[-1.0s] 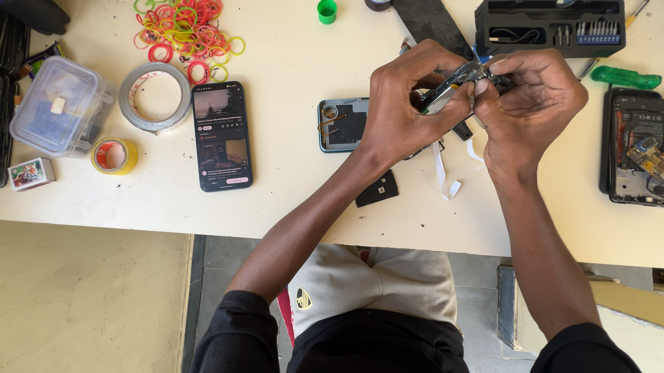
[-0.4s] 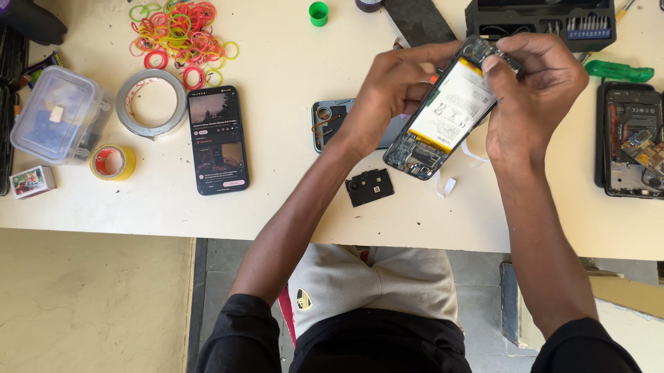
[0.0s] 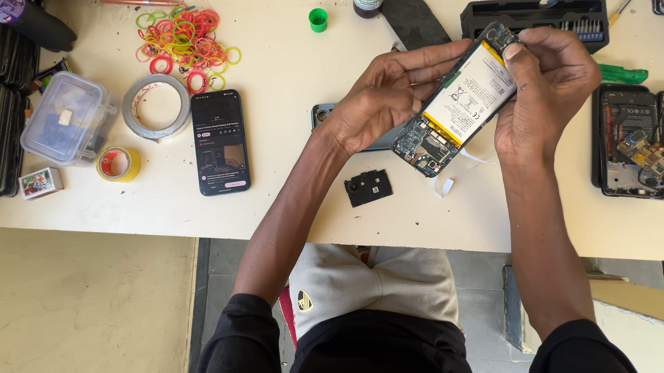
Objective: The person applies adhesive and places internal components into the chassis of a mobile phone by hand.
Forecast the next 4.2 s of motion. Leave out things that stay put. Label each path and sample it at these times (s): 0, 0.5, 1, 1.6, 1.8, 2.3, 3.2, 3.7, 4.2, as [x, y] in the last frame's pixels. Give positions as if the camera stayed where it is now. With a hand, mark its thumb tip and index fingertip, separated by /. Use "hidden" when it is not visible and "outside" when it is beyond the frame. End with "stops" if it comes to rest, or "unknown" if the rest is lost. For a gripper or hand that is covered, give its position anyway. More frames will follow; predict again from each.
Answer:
open phone chassis with white battery: [462, 100] [456, 99] [454, 101] [443, 110] [440, 111] [438, 111] [439, 114] [433, 107] [431, 111]
left hand: [408, 111]/[465, 46] [427, 97]/[453, 48] [435, 84]/[448, 59] [438, 75]/[437, 78] [434, 72]/[431, 81] [437, 75]/[432, 80] [445, 78]/[440, 81] [434, 68]/[430, 70] [440, 74]/[434, 73]
right hand: [511, 52]/[525, 42] [503, 53]/[519, 46] [491, 59]/[513, 50] [470, 70]/[494, 61] [467, 70]/[488, 57] [462, 74]/[494, 58] [461, 77]/[483, 57] [453, 76]/[452, 62] [451, 70]/[456, 65]

